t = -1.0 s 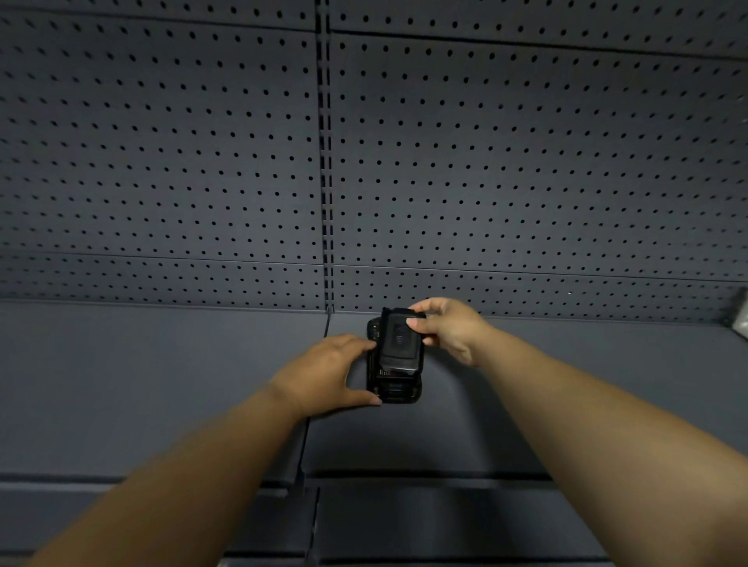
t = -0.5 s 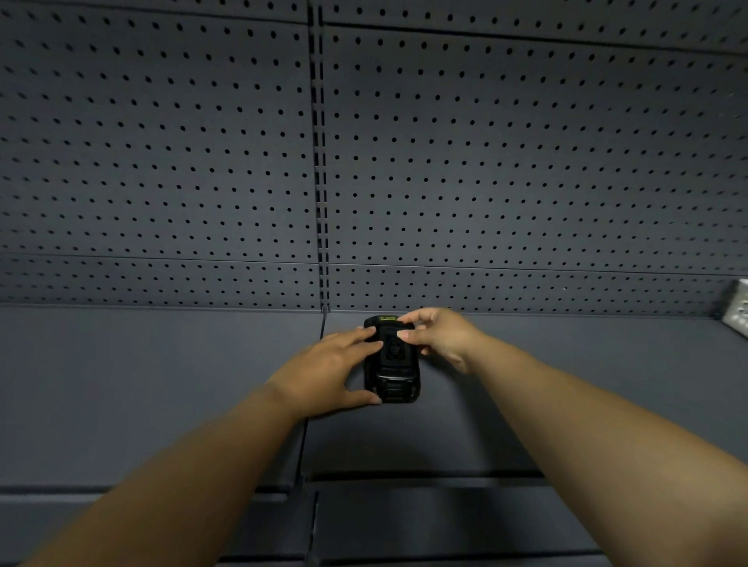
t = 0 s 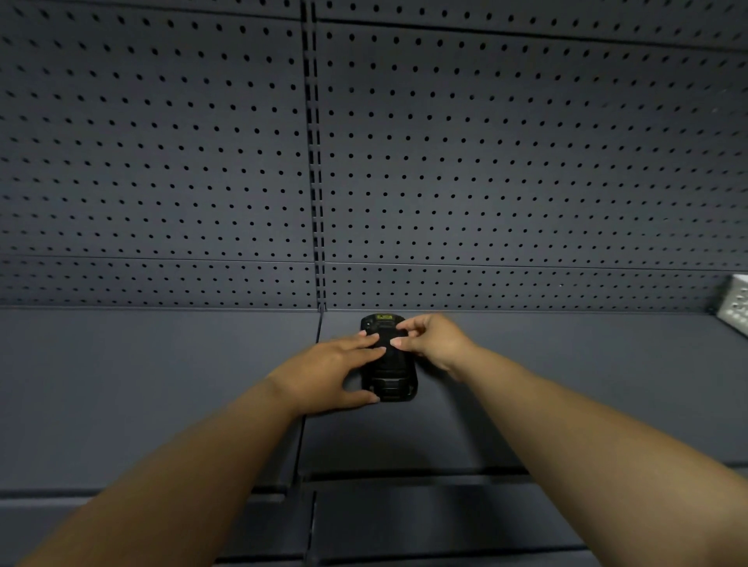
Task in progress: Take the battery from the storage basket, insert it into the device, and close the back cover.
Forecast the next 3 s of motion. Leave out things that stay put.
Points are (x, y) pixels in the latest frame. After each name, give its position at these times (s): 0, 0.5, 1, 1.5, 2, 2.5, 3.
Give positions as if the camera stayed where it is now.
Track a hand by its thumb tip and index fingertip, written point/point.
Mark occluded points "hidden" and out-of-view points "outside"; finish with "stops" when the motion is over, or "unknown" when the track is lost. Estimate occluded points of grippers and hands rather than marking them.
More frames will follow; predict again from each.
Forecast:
left hand: (380, 392)/(389, 335) (379, 394)/(390, 346) (377, 396)/(388, 349) (378, 398)/(388, 349) (375, 398)/(377, 322) (377, 398)/(377, 326) (375, 397)/(372, 330)

